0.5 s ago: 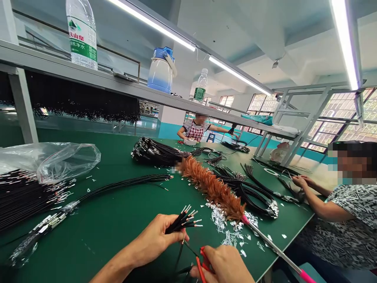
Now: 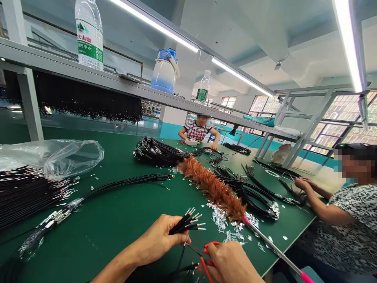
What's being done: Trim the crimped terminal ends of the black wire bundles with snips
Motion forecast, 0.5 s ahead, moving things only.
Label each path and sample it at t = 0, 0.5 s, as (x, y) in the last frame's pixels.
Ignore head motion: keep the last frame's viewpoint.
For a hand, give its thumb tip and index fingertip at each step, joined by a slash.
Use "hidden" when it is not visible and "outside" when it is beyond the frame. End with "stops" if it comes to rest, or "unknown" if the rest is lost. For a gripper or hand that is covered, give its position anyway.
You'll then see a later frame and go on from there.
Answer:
black wire bundle with metal terminals: (183, 225) (179, 218)
left hand: (192, 237)/(192, 243) (189, 229)/(189, 234)

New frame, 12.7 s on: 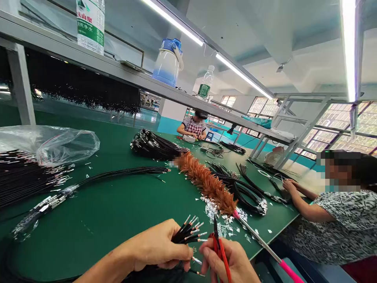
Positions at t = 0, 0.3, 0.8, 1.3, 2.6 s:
black wire bundle with metal terminals: (184, 234) (184, 239) (184, 238) (179, 215) (175, 207)
red-handled snips: (219, 246) (212, 260) (217, 252) (221, 245) (194, 224)
left hand: (194, 254)/(189, 266) (190, 266)/(191, 272) (191, 268)/(189, 272) (186, 226)/(184, 231) (187, 218)/(183, 219)
right hand: (202, 246)/(201, 260) (199, 270)/(195, 281) unknown

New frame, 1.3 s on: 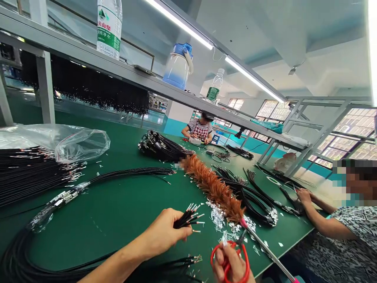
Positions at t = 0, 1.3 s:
black wire bundle with metal terminals: (184, 219) (180, 212)
red-handled snips: (228, 255) (200, 230)
left hand: (192, 232)/(189, 237) (193, 224)/(189, 224)
right hand: (221, 235)/(218, 252) (186, 228)/(181, 232)

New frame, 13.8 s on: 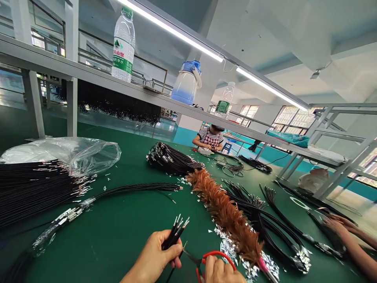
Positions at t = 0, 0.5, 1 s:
black wire bundle with metal terminals: (173, 237) (174, 240) (178, 243)

